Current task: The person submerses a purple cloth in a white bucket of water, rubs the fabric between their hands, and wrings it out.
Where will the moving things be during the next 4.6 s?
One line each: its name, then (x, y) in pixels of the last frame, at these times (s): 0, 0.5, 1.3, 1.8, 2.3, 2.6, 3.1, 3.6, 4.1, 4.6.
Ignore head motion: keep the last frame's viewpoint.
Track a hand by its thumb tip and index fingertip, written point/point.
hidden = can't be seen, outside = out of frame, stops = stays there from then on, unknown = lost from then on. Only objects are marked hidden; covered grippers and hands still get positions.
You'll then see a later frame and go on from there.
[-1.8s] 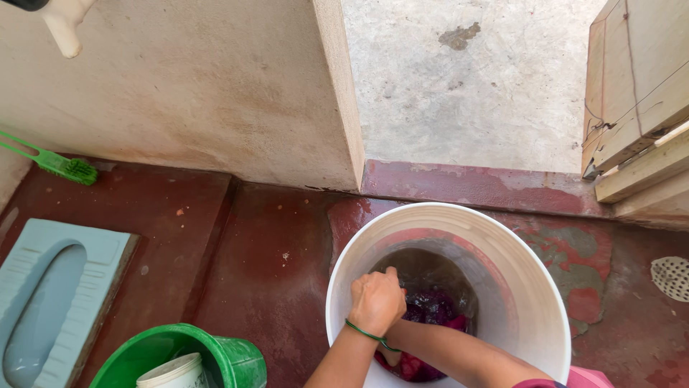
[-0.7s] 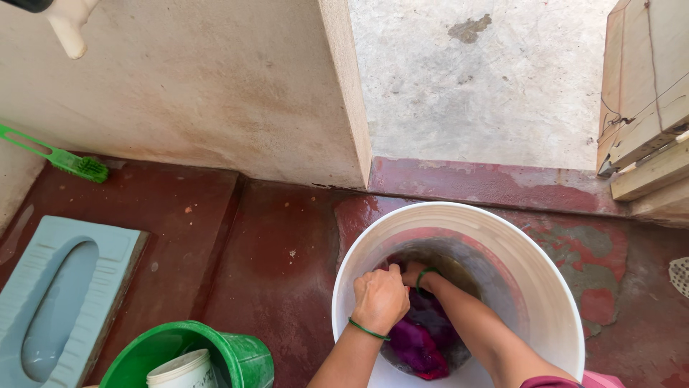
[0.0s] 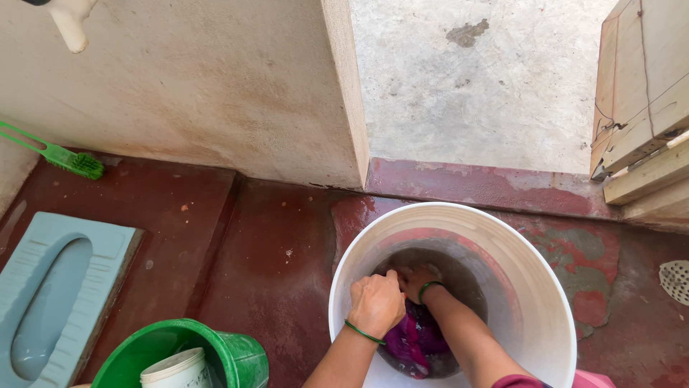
purple cloth: (415, 334) (418, 335) (417, 328) (414, 316) (434, 317) (439, 311) (424, 329) (431, 341) (425, 328) (419, 333)
left hand: (402, 293)/(389, 285) (398, 290)/(389, 284) (398, 291)/(387, 284) (398, 293)/(386, 284) (400, 291)/(396, 283) (410, 305)/(400, 293) (400, 294)/(391, 286) (398, 292)/(387, 283) (384, 292)/(382, 285) (423, 315)/(410, 275)
right hand: (398, 286)/(402, 273) (374, 305)/(383, 303) (393, 314)/(398, 300) (380, 343)/(376, 324) (428, 364)/(417, 352) (397, 348)/(391, 330) (396, 300)/(397, 274) (408, 347)/(407, 342) (461, 318)/(451, 308) (450, 286)/(448, 279)

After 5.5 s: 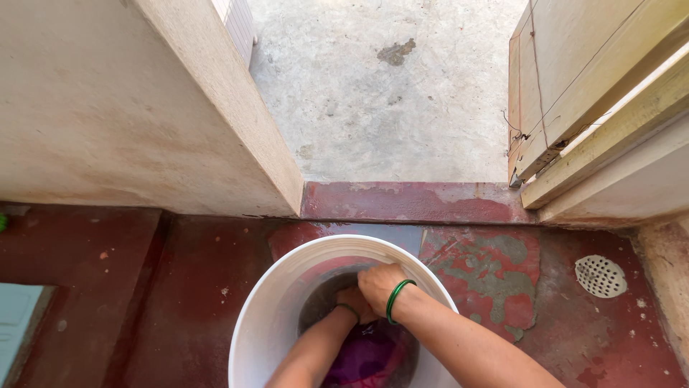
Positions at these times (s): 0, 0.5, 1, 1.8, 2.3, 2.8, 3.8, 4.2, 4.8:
purple cloth: (368, 356) (345, 340) (352, 350) (357, 343) (348, 348) (359, 342) (356, 338) (345, 332) (361, 337)
left hand: (382, 306)/(375, 293) outside/(368, 378) (377, 337)/(366, 326) (348, 290)/(332, 284) (347, 305)/(349, 276) outside/(384, 370) (396, 318)/(385, 292) outside/(357, 384) (365, 305)/(360, 287)
right hand: (377, 297)/(372, 284) (372, 288)/(367, 277) (375, 284)/(373, 274) (373, 294)/(369, 278) (372, 286)/(367, 275) (372, 284)/(369, 276) (372, 292)/(370, 276) (364, 290)/(365, 275) (371, 293)/(367, 277)

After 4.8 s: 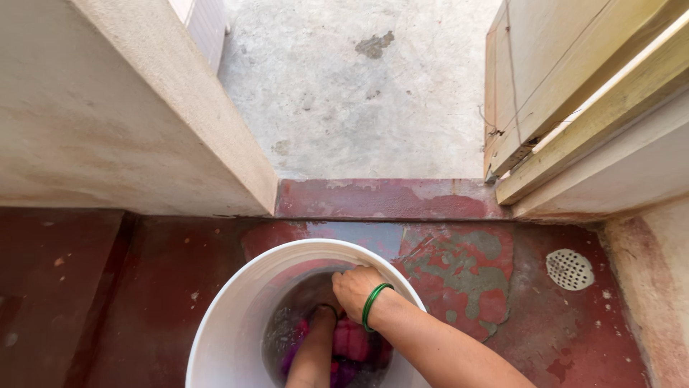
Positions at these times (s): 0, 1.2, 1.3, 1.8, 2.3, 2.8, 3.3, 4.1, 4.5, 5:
purple cloth: (344, 345) (351, 361) (352, 368) (328, 355) (325, 339) (345, 363) (338, 360) (308, 336) (308, 325) (314, 334)
left hand: (348, 309)/(343, 290) (376, 340)/(377, 300) (370, 342)/(387, 324) outside (373, 331)/(378, 327) (359, 318)/(358, 317) outside/(344, 375) (363, 344)/(368, 321) (373, 330)/(376, 306) (354, 377)/(379, 344)

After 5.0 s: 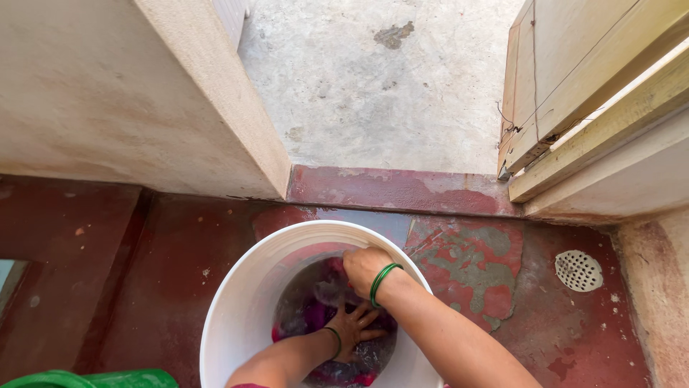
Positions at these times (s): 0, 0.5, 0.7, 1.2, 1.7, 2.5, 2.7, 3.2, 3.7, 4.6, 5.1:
purple cloth: (323, 318) (326, 300) (339, 327) (335, 318) (344, 336) (344, 324) (341, 335) (322, 315) (333, 330) (353, 320) (326, 346)
left hand: (359, 363)/(385, 333) (382, 331)/(386, 300) (353, 321)/(344, 278) (362, 356)/(359, 344) (385, 339)/(383, 324) (325, 281)/(301, 267) (351, 324)/(347, 312) (364, 341)/(363, 320) (344, 287)/(341, 276) (311, 289)/(314, 281) (307, 284)/(313, 273)
right hand: (357, 279)/(355, 263) (355, 283)/(357, 265) (353, 281)/(355, 265) (350, 281)/(354, 267) (353, 285)/(353, 267) (348, 272)/(354, 257) (348, 269)/(352, 256) (350, 274)/(354, 257) (351, 273)/(359, 258) (317, 283)/(315, 291) (358, 351)/(333, 323)

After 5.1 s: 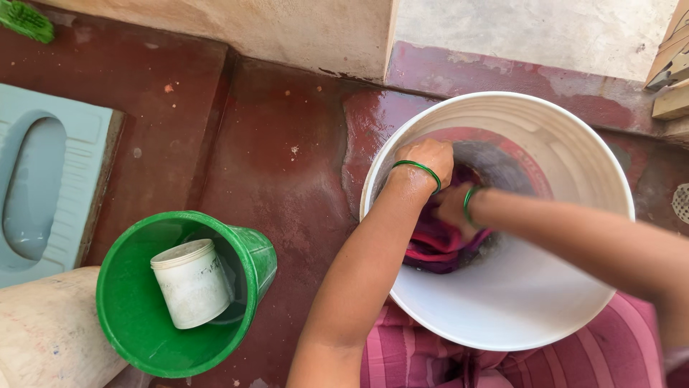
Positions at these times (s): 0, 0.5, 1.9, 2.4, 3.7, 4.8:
purple cloth: (441, 232) (463, 215) (460, 215) (465, 206) (434, 218) (456, 244)
left hand: (438, 167)/(441, 158) (455, 169)/(455, 161) (438, 163)/(439, 154) (430, 160)/(429, 148) (433, 165)/(434, 152) (431, 156)/(440, 141)
right hand: (471, 241)/(439, 215) (434, 253)/(399, 234) (415, 248)/(389, 242) (402, 221)/(397, 206) (427, 242)/(401, 212) (455, 243)/(430, 228)

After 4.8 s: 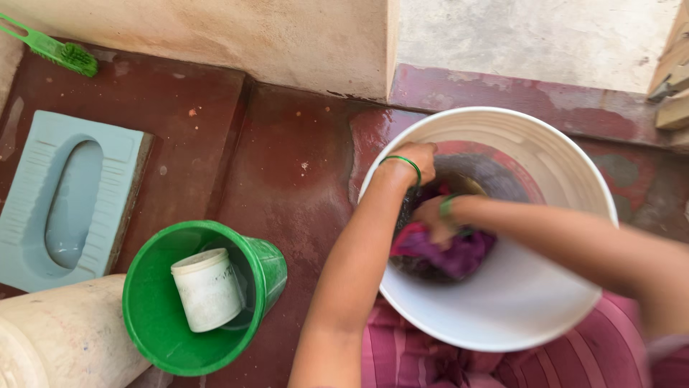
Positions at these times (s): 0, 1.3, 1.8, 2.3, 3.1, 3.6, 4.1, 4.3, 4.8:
purple cloth: (444, 244) (490, 220) (506, 219) (499, 234) (460, 269) stops
left hand: (423, 165)/(432, 152) (472, 189)/(454, 153) (480, 232)/(471, 189) (437, 177)/(443, 184) (446, 186)/(466, 165) (441, 164)/(455, 161) (423, 168)/(433, 171) (451, 187)/(454, 179) (450, 195)/(462, 147)
right hand: (447, 245)/(425, 233) (482, 184)/(490, 163) (516, 193)/(510, 167) (498, 209)/(488, 188) (470, 186)/(469, 163) (484, 177)/(485, 171) (454, 216)/(444, 218) (493, 166)/(482, 171) (471, 177)/(466, 155)

